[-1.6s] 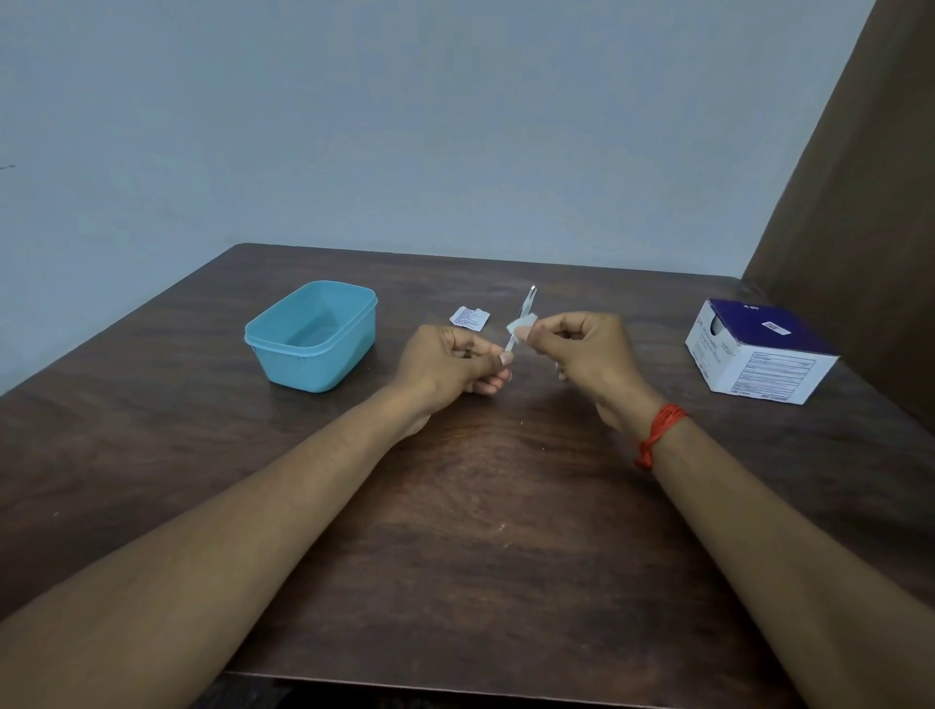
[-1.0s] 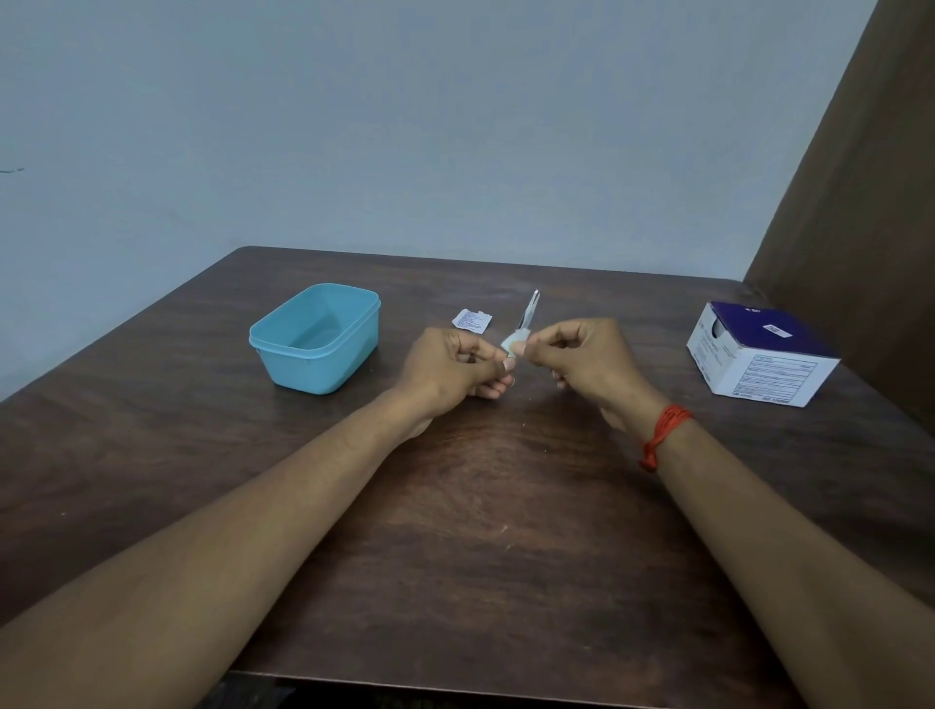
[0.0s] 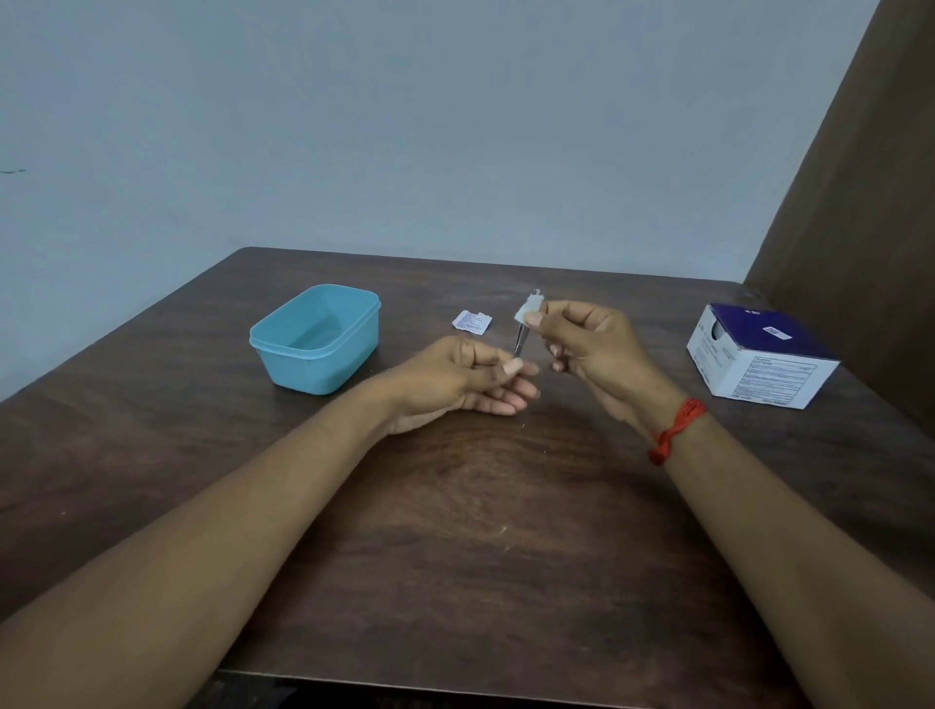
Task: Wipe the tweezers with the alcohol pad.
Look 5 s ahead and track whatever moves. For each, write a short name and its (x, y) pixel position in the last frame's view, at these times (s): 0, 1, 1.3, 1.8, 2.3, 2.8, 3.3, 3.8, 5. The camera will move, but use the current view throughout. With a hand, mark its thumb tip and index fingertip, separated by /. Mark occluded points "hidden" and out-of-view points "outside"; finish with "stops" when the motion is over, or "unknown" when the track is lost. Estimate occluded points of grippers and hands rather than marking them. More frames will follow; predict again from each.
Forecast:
metal tweezers: (524, 326) (523, 315) (524, 319) (524, 319) (526, 319) (522, 323) (535, 312) (527, 311) (507, 334)
white alcohol pad: (529, 308) (547, 293) (543, 297) (543, 298) (540, 300) (523, 329) (539, 311) (531, 327) (520, 347)
left hand: (521, 370)/(535, 377) (514, 355)/(524, 366) (517, 359)/(526, 369) (517, 358)/(521, 366) (518, 360)/(521, 366) (518, 365)/(521, 374) (508, 348)/(514, 351) (502, 348)/(509, 353) (507, 335)/(504, 301)
right hand: (526, 317)/(522, 317) (543, 299)/(546, 309) (541, 304)/(542, 312) (539, 304)/(543, 315) (537, 302)/(541, 317) (523, 333)/(525, 340) (540, 318)/(537, 324) (524, 334)/(527, 348) (511, 362)/(523, 372)

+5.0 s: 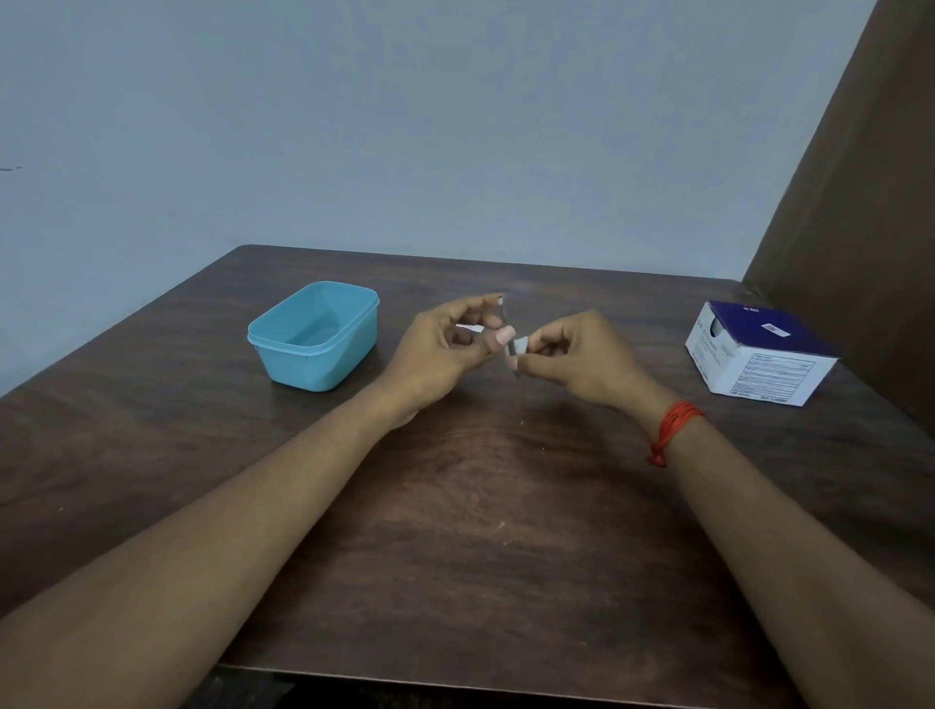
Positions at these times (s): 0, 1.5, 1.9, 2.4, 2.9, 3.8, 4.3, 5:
white alcohol pad: (520, 345) (532, 322) (535, 321) (539, 314) (537, 328) (534, 310) (537, 312) (528, 318)
left hand: (507, 332)/(504, 298) (483, 329)/(489, 338) (493, 338)/(500, 344) (499, 345)/(512, 355) (499, 347)/(506, 354) (512, 353)/(516, 358) (511, 355)/(517, 357) (515, 362)/(506, 356)
right hand: (511, 360)/(523, 369) (537, 324)/(534, 315) (537, 325)/(538, 330) (543, 323)/(536, 326) (543, 337)/(542, 338) (524, 320)/(524, 328) (524, 323)/(525, 331) (520, 330)/(516, 338)

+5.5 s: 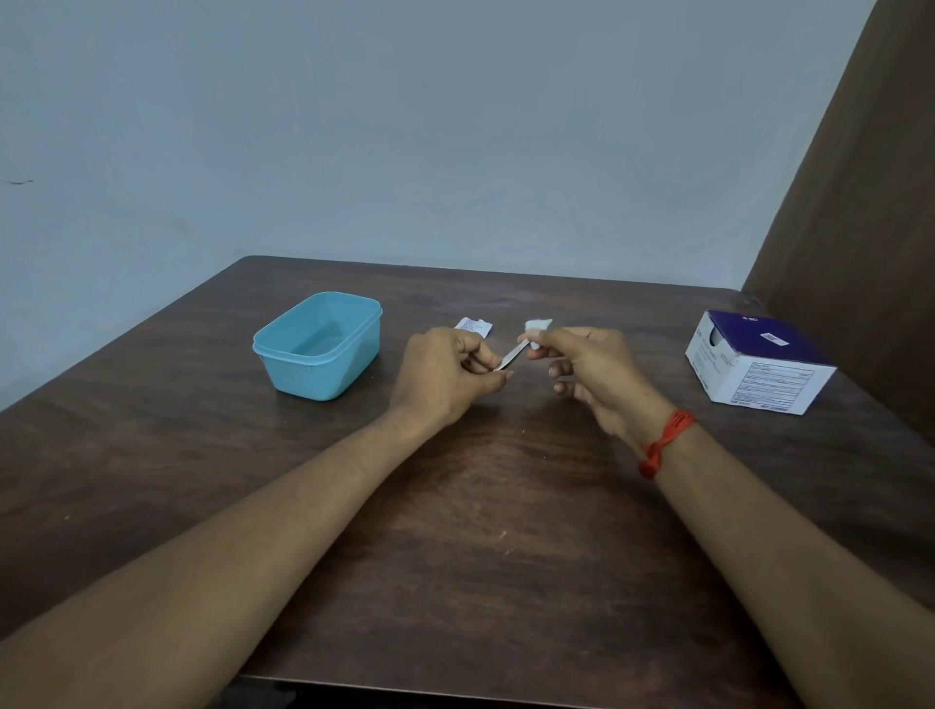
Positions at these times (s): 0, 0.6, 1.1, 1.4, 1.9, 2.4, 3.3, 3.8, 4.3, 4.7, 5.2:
metal tweezers: (513, 355) (508, 359) (509, 358) (521, 348) (525, 346) (521, 346) (522, 337) (502, 339) (515, 345) (513, 337) (496, 313)
white alcohol pad: (536, 326) (524, 336) (523, 335) (539, 320) (532, 312) (535, 313) (518, 338) (514, 349) (534, 348) (543, 342) (533, 323)
left hand: (508, 377)/(501, 370) (512, 376)/(504, 369) (513, 375)/(506, 366) (518, 360)/(516, 369) (513, 370)/(515, 367) (513, 362)/(515, 357) (506, 359)/(509, 354) (507, 323)/(501, 305) (508, 338)/(507, 333) (490, 322)/(483, 340) (474, 315)/(488, 327)
right hand: (528, 332)/(525, 341) (515, 343)/(516, 355) (513, 346)/(513, 357) (528, 329)/(527, 336) (545, 313)/(527, 330) (539, 316)/(541, 316) (516, 341)/(515, 345) (513, 355)/(517, 357) (516, 341)/(513, 334) (537, 341)/(537, 328) (529, 321)/(534, 322)

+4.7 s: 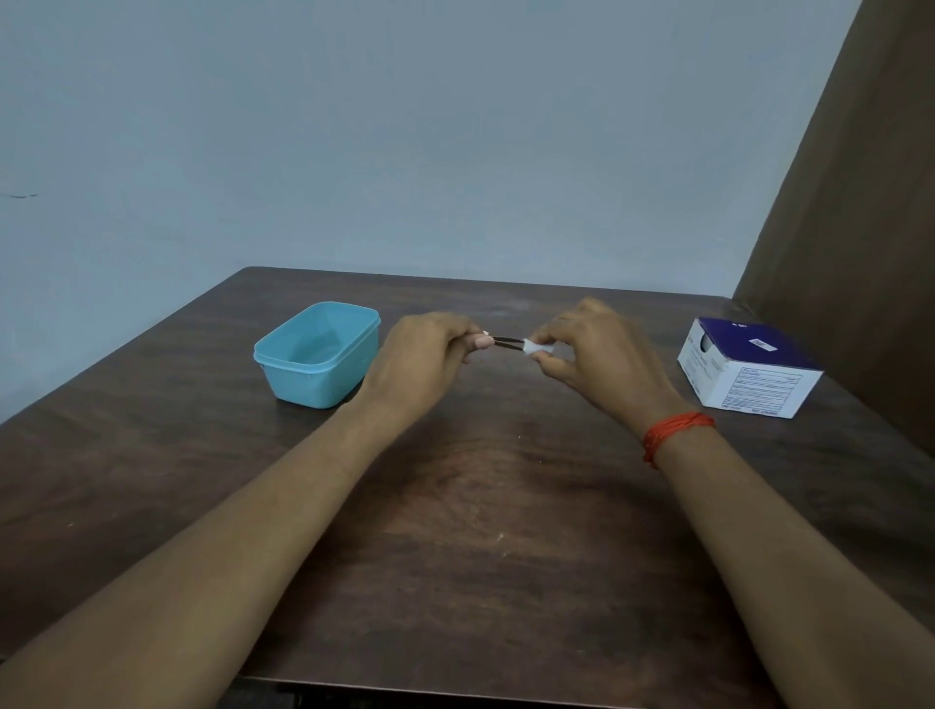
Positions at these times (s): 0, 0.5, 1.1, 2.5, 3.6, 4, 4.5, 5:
metal tweezers: (508, 344) (491, 320) (512, 328) (501, 327) (494, 331) (500, 333) (504, 342) (498, 342)
white alcohol pad: (538, 348) (528, 330) (511, 338) (503, 339) (501, 327) (502, 336) (508, 340) (544, 319)
left hand: (485, 329)/(479, 346) (471, 322)/(484, 334) (496, 347)/(504, 356) (503, 363)/(493, 361) (499, 366)/(486, 367) (505, 371)/(490, 370) (506, 376)/(491, 380) (493, 357)/(483, 366)
right hand: (532, 347)/(532, 335) (524, 328)/(529, 329) (508, 332)/(511, 341) (497, 335)/(504, 341) (515, 326)/(506, 339) (502, 335)/(509, 341) (505, 342)/(511, 347) (541, 318)/(542, 326)

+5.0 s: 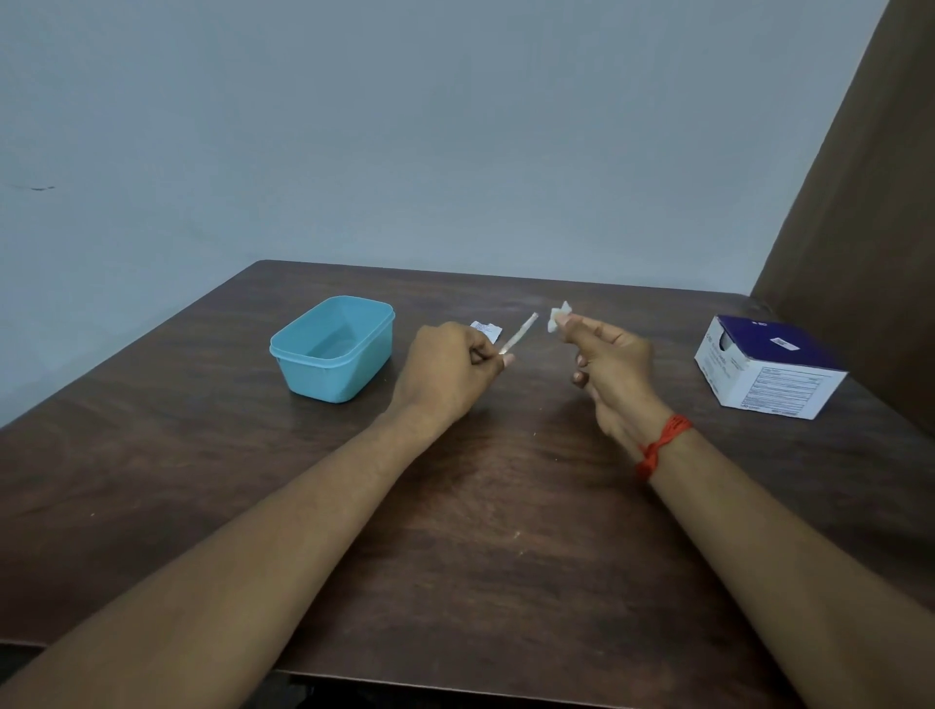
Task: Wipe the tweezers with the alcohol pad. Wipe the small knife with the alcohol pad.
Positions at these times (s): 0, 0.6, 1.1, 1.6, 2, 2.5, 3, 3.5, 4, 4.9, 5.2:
metal tweezers: (514, 339) hidden hidden hidden (344, 347) stops
white alcohol pad: (560, 316) (533, 345) (529, 345) (529, 345) (532, 345) (534, 339) (547, 332) (520, 348) (524, 341) (531, 343) (536, 338)
small blue-handled knife: hidden hidden hidden hidden (321, 321) (475, 350) (500, 327) (480, 338) (484, 338) (505, 354) (506, 354)
left hand: (508, 354)/(498, 363) (316, 321)/(302, 300) (323, 335)/(323, 328) (331, 343)/(324, 349) (324, 295)/(322, 297) (486, 331)/(484, 338) (515, 326)/(520, 343) (505, 349)/(502, 361) (504, 343)/(509, 354) (505, 352)/(525, 358) (503, 355)/(516, 354)
right hand: (557, 315)/(558, 323) (531, 343)/(537, 348) (529, 341)/(535, 346) (528, 342)/(533, 348) (529, 342)/(538, 347) (534, 335)/(538, 344) (552, 337)/(554, 326) (525, 346)/(525, 350) (529, 340)/(529, 347) (534, 350)/(543, 340) (544, 343)/(546, 339)

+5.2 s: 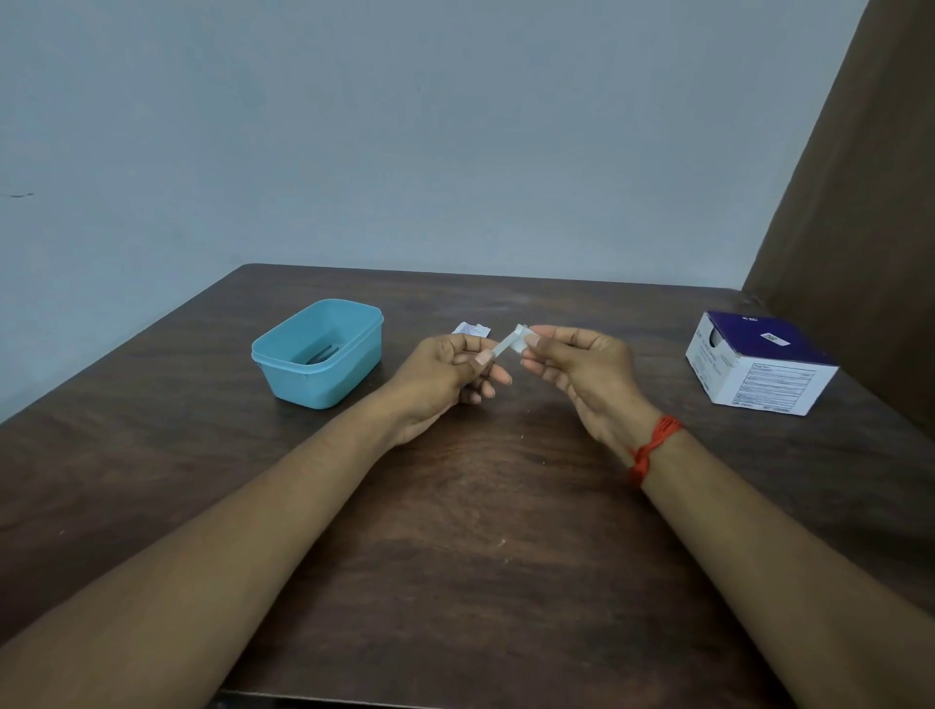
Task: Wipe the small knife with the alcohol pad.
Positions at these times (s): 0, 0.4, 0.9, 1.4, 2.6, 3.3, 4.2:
left hand: (488, 356)/(501, 355) (489, 353)/(494, 352) (494, 355)/(500, 354) (503, 364)/(502, 366) stops
right hand: (530, 343)/(531, 339) (543, 325)/(526, 328) (518, 341)/(517, 329) (531, 323)/(529, 329) (527, 334)/(527, 340) (529, 334)/(528, 341) (514, 343)/(511, 349)

